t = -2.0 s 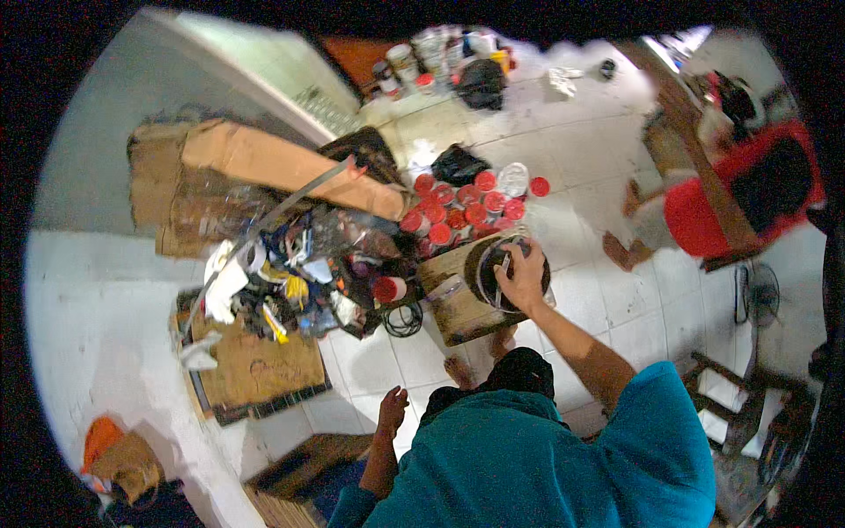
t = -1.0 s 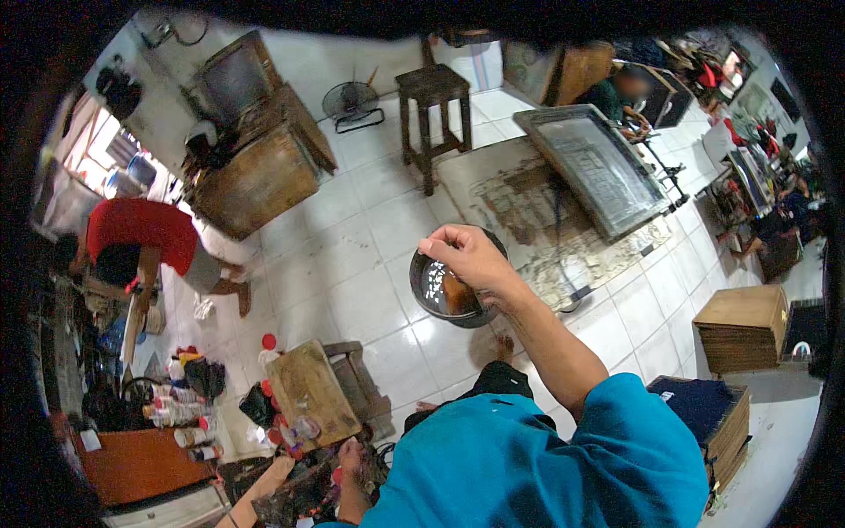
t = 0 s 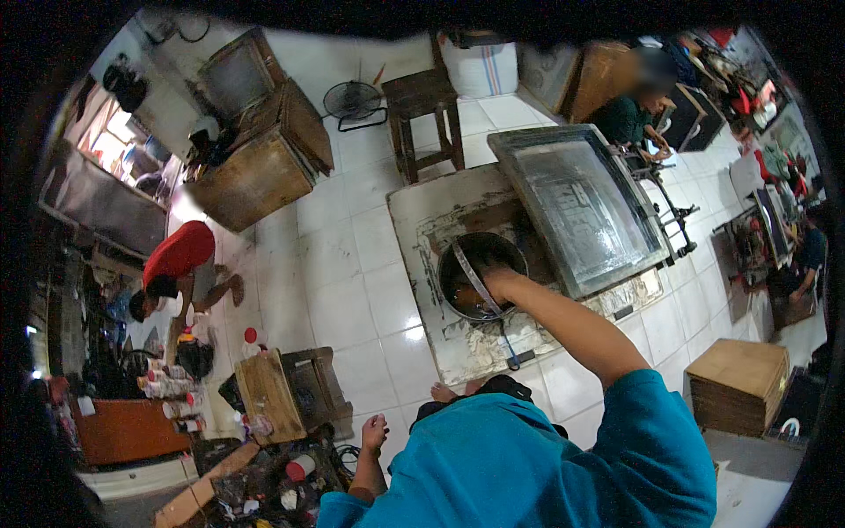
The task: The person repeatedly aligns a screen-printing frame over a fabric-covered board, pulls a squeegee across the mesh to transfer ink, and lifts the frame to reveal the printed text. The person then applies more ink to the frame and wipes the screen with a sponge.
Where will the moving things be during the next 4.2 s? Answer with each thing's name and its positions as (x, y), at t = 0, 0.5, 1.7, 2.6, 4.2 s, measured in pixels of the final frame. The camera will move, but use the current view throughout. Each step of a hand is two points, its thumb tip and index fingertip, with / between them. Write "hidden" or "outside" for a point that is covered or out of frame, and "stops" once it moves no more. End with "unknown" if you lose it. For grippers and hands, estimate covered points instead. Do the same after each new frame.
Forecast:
orange sponge: (469, 289) (481, 272) (416, 288) (436, 281) (481, 280)
left hand: (383, 415)/(382, 417) (395, 442)/(396, 443) (426, 424)/(426, 426) (431, 364)/(404, 363) (457, 376)/(434, 380)
right hand: (487, 296)/(471, 271) (470, 292)/(471, 278) (451, 289)/(457, 283) (515, 254)/(500, 223) (542, 223)/(533, 215)

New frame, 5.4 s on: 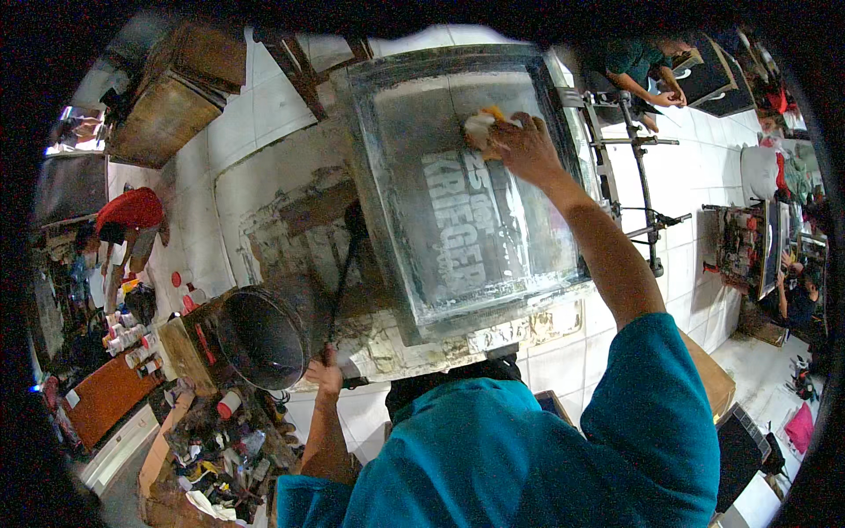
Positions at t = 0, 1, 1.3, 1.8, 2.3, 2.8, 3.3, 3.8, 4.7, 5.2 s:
orange sponge: (486, 129) (532, 281) (514, 249) (504, 279) (422, 291) (251, 335) (294, 296) (309, 293) hidden hidden
left hand: (324, 350)/(305, 346) (327, 339)/(306, 342) (322, 339)/(303, 341) (327, 341)/(313, 343) (329, 341)/(301, 342) (352, 334)/(321, 333) (278, 372)/(280, 364) (302, 388)/(306, 387) (285, 365)/(288, 363) (282, 362)/(286, 359)
right hand: (503, 147)/(494, 131) (542, 294)/(544, 281) (527, 268)/(529, 256) (505, 294)/(504, 273) (433, 301)/(427, 282) (272, 348)/(266, 313) (302, 318)/(301, 287) (305, 306)/(320, 284) (318, 305)/(322, 285) (304, 284)/(295, 262)

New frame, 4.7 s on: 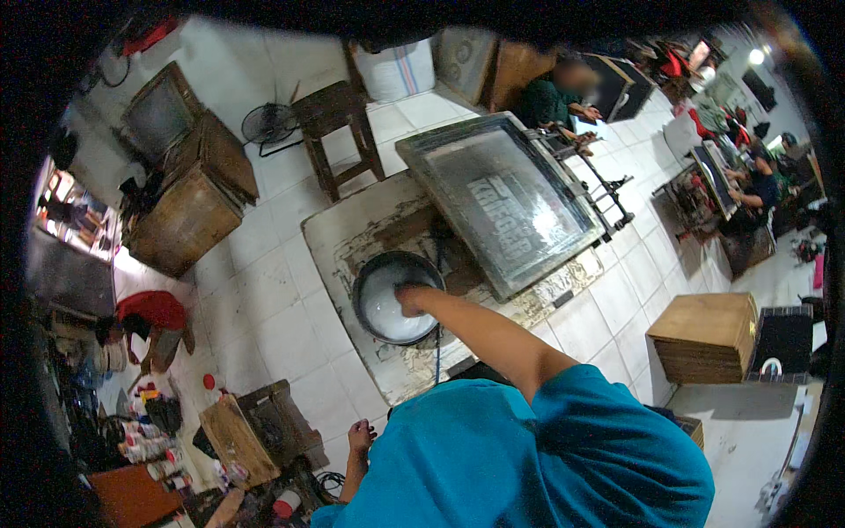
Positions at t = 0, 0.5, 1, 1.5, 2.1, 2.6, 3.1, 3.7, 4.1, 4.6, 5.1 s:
right hand: (409, 317)/(405, 306) (391, 305)/(378, 291) (402, 323)/(396, 299) (405, 314)/(399, 302) (403, 309)/(396, 289) (407, 311)/(391, 291) (395, 314)/(393, 298) (403, 309)/(394, 302) (396, 310)/(385, 299) (394, 308)/(384, 297) (404, 316)/(392, 301)

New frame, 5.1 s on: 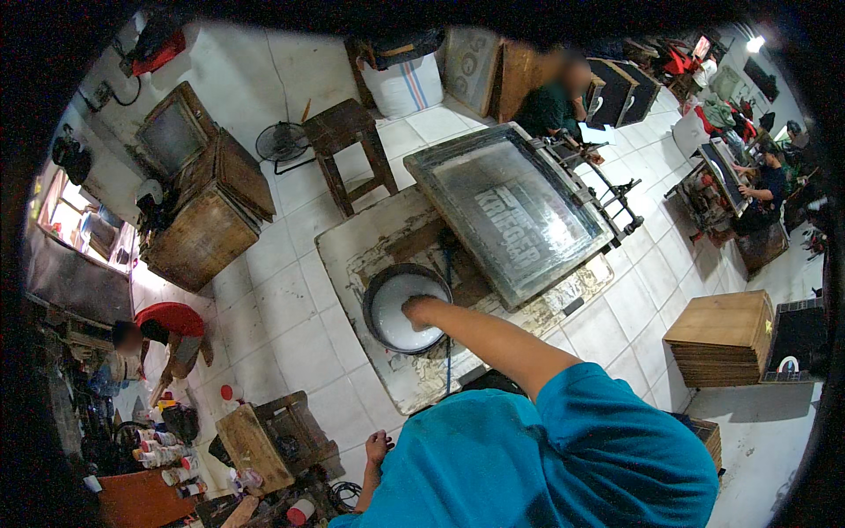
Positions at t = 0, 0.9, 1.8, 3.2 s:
orange sponge: (392, 312) (392, 303) (387, 302) (508, 196)
left hand: (382, 428)/(383, 430) (388, 427)/(388, 430) (382, 415)/(385, 418) (385, 421)/(388, 402)
right hand: (416, 327)/(405, 312) (392, 315)/(389, 302) (405, 318)/(386, 297) (514, 194)/(505, 194)

